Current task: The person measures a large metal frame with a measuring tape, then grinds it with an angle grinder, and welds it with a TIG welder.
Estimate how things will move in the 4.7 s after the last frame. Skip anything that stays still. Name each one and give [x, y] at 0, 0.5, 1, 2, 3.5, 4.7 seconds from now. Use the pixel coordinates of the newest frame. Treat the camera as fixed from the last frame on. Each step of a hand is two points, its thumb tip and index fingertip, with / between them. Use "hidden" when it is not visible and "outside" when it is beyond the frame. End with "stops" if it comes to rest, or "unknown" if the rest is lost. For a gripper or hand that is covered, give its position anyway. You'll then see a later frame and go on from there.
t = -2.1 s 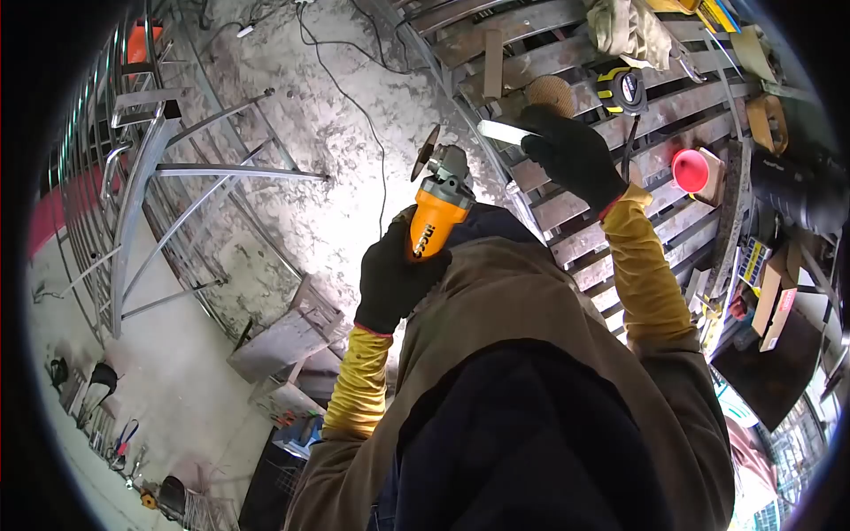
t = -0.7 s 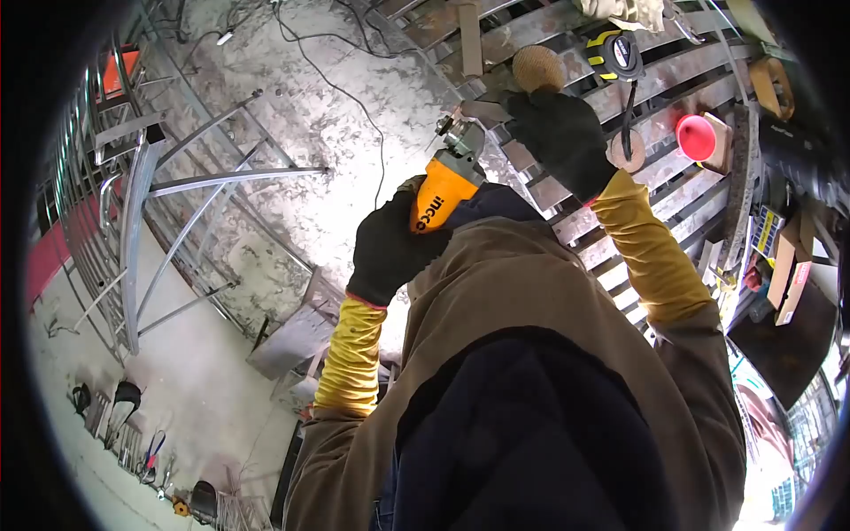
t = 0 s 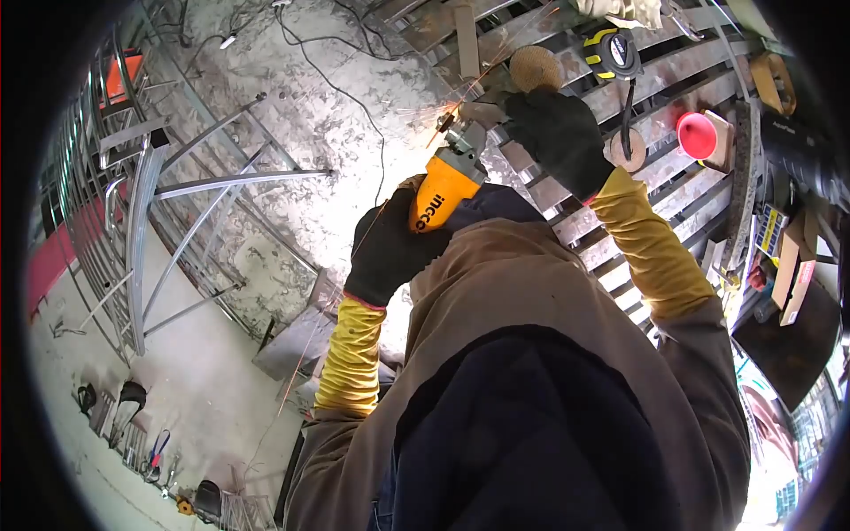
orange angle grinder: [444, 187] [447, 183] [446, 192] [454, 196] [433, 191] [418, 176]
left hand: [446, 230]/[423, 184] [449, 225]/[424, 176] [453, 237]/[425, 190] [469, 238]/[436, 198] [433, 230]/[407, 184] [404, 217]/[395, 168]

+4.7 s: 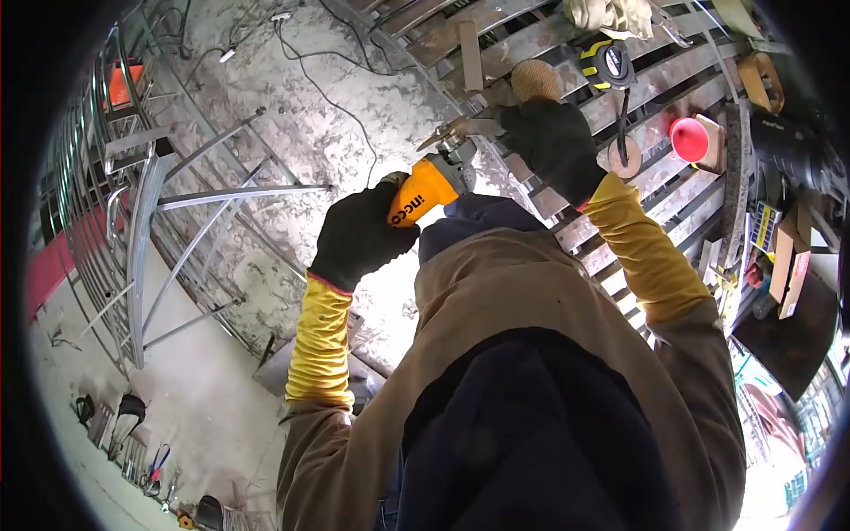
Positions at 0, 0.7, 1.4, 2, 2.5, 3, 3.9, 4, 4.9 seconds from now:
orange angle grinder: [425, 187] [364, 223] [382, 224] [375, 227] [368, 226] [371, 168] [357, 97] [362, 60] outside
short flat metal strip: [483, 127] [498, 108] [488, 131] [507, 131] [510, 127] stops
left hand: [413, 227]/[402, 179] [393, 258]/[378, 244] [408, 259]/[393, 247] [404, 256]/[389, 246] [396, 253]/[384, 246] [408, 221]/[376, 183] [392, 209]/[402, 177] [396, 175]/[399, 142] outside
right hand: [515, 142]/[508, 119] [526, 135]/[501, 142] [504, 159]/[481, 149] [533, 145]/[532, 134] [537, 146]/[547, 123] [380, 209]/[381, 201] [341, 150]/[336, 124] [336, 108]/[336, 78] [557, 134]/[589, 122]

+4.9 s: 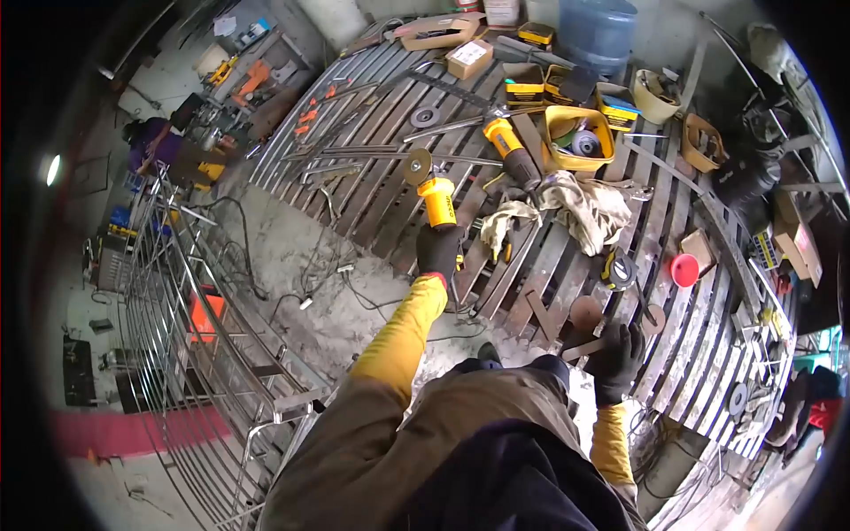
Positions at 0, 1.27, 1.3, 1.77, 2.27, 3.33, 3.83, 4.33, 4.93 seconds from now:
orange angle grinder: [437, 203] [464, 187] stops
left hand: [460, 228]/[455, 232] [467, 206]/[457, 215] [464, 207]/[458, 216] [456, 409]/[451, 403] [463, 441]/[462, 432] [375, 500]/[395, 486] [221, 507]/[229, 488] unknown
right hand: [608, 343]/[622, 326] [606, 342]/[616, 324] [606, 343]/[616, 325] [601, 341]/[613, 322] [607, 341]/[616, 318] [603, 334]/[618, 313] [532, 414]/[526, 400] [384, 281]/[373, 265] [371, 244]/[376, 238]

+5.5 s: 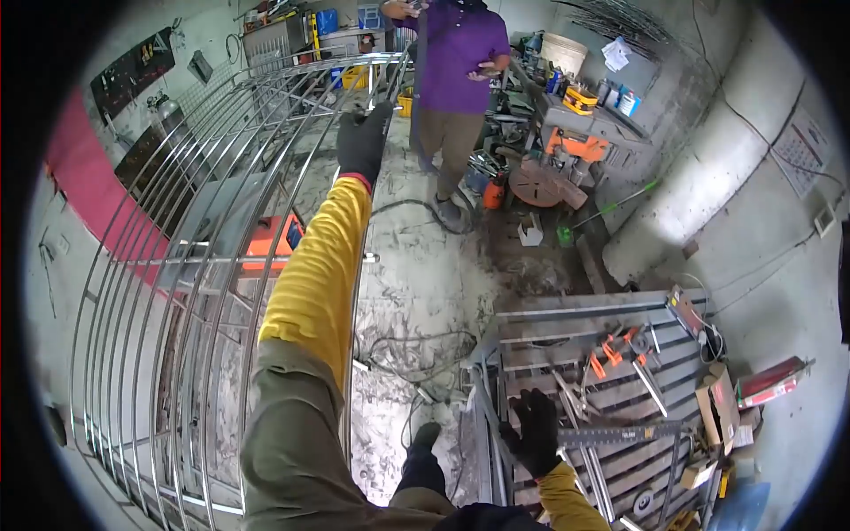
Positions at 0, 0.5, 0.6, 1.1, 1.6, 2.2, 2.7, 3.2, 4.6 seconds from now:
black TIG welding torch: [409, 11] [428, 32] [441, 41] [546, 269] hidden hidden hidden hidden hidden
left hand: [389, 103]/[368, 116] [440, 53]/[440, 50] [445, 46]/[446, 54] [463, 190]/[467, 191] outside outside unknown
right hand: [504, 427]/[517, 404] [492, 413]/[494, 397] [493, 411]/[494, 397] outside/[573, 514] outside outside outside outside outside

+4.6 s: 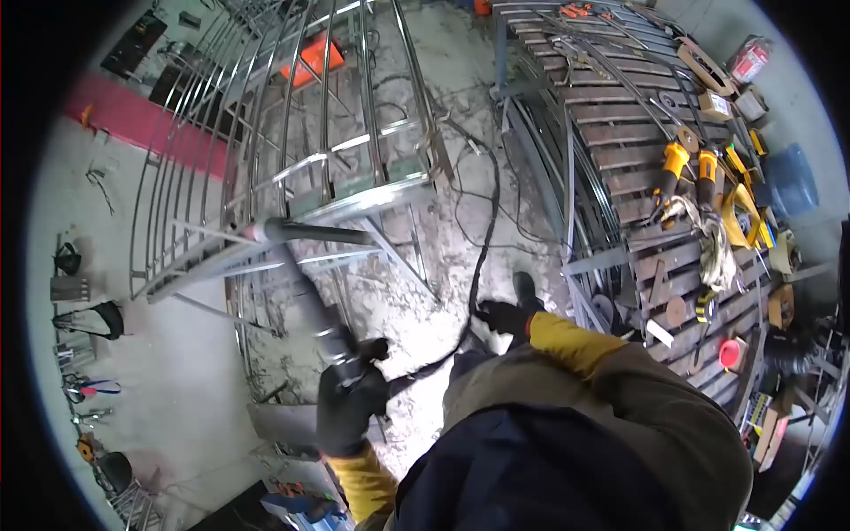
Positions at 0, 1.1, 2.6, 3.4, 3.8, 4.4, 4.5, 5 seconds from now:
black TIG welding torch: [323, 323] [612, 314] [668, 297] [620, 289] [629, 289] [636, 305] stops
left hand: [378, 370]/[381, 347] [601, 330]/[600, 320] [634, 322]/[636, 303] [624, 330]/[614, 333] [625, 331]/[619, 335] [639, 345]/[626, 344] [640, 349]/[628, 350] [632, 339]/[628, 348]
right hand: [477, 327]/[474, 317] [623, 302]/[608, 301] [714, 280]/[700, 281] [652, 261]/[622, 251] [661, 260]/[630, 246] [661, 263]/[632, 251] [665, 271]/[634, 259] [679, 261]/[654, 240]

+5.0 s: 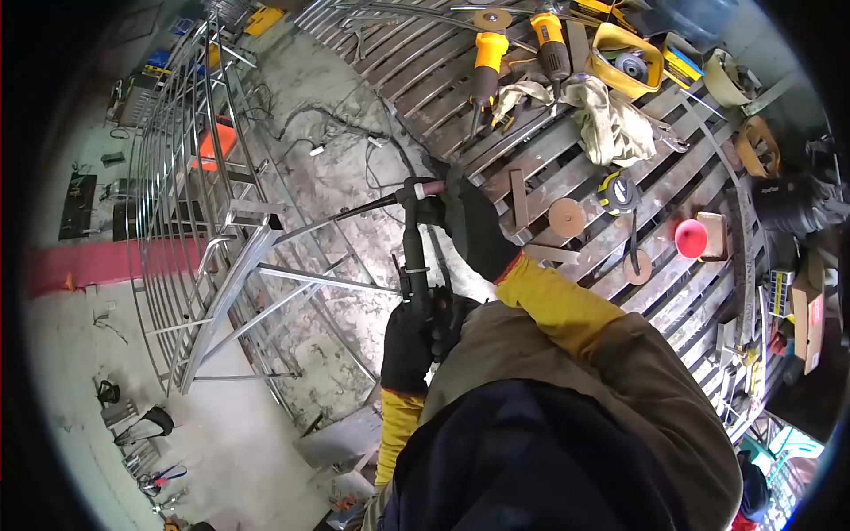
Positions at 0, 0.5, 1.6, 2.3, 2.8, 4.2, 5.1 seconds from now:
black TIG welding torch: [414, 252] [407, 250] [393, 252] [387, 265] [364, 279] [388, 269] [392, 277]
left hand: [422, 296]/[446, 302] [414, 294]/[440, 295] [406, 294]/[433, 300] [393, 301]/[423, 303] [378, 306]/[404, 302] [407, 311]/[423, 300] [409, 310]/[440, 319]
right hand: [457, 173]/[422, 168] [454, 172]/[447, 150] [435, 189]/[409, 183] [470, 160]/[446, 146] [489, 151]/[473, 139] [457, 175]/[444, 174] [452, 182]/[434, 183]

